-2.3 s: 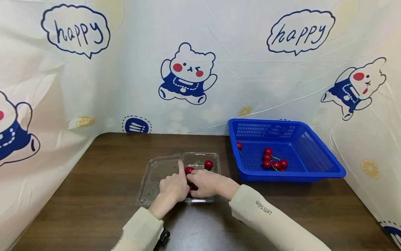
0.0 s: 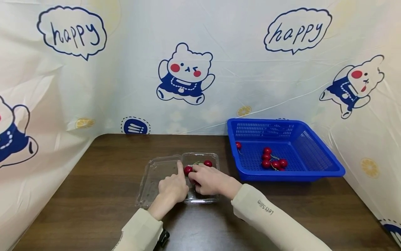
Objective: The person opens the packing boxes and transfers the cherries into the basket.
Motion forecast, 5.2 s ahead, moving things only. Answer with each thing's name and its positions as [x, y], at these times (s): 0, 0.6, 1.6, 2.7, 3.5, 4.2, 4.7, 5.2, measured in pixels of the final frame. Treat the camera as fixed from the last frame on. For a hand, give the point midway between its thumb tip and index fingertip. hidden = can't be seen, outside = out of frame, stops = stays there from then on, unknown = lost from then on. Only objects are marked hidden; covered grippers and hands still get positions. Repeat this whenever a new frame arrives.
red cherry: [195, 183] [201, 170] [226, 145] [258, 130] [268, 135] [272, 147] [274, 151] [274, 153]
right hand: [189, 186] [192, 174] [216, 149] [248, 133] [259, 138] [265, 151] [266, 154] [265, 156]

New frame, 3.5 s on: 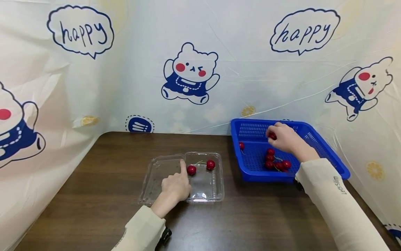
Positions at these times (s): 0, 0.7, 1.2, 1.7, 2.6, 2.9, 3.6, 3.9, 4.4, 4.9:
red cherry: [273, 136] [276, 148] [278, 152] [278, 154] stops
right hand: [263, 139] [269, 152] [270, 155] [269, 157] [270, 157] [272, 156] [269, 153] [265, 150] [254, 138] [240, 137]

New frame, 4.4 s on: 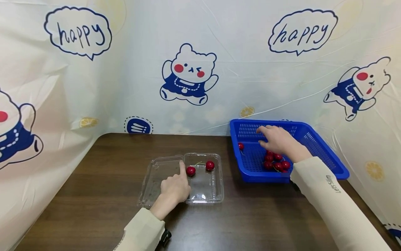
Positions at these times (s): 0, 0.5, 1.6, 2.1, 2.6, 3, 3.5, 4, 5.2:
right hand: [253, 139] [239, 138] [205, 149] [199, 161] [201, 168] [200, 169] [200, 171] [195, 173] [196, 175]

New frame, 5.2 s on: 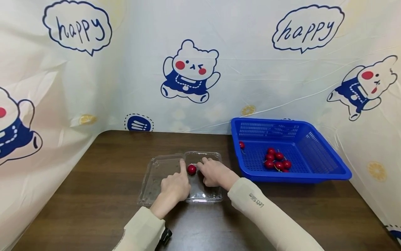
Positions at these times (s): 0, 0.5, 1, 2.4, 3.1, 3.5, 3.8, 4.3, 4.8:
red cherry: hidden hidden [204, 165] [228, 140] [244, 133] [251, 131] [260, 130] [271, 133] [275, 138]
right hand: [196, 173] [199, 172] [197, 166] [219, 143] [235, 136] [243, 134] [252, 133] [263, 137] [268, 141]

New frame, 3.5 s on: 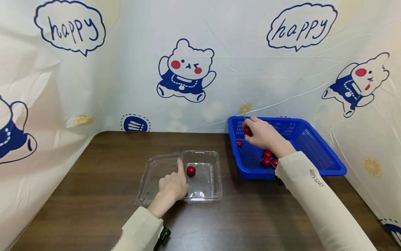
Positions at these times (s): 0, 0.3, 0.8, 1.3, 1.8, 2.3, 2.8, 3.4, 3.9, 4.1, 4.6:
red cherry: [247, 130] [256, 128] [267, 131] [272, 136] [275, 140] [277, 147] [276, 149] stops
right hand: [239, 132] [248, 131] [259, 135] [264, 139] [268, 144] [269, 151] [268, 152] [269, 152] [269, 151] [267, 149] [263, 139]

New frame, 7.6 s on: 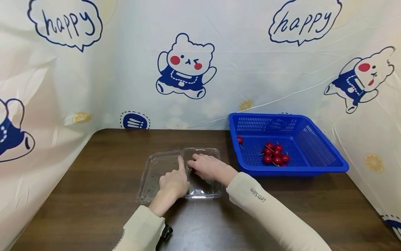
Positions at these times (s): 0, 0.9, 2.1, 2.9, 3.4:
red cherry: [193, 169] [195, 174] [196, 175] [197, 172] [201, 167]
right hand: [186, 171] [190, 178] [190, 179] [190, 174] [192, 168]

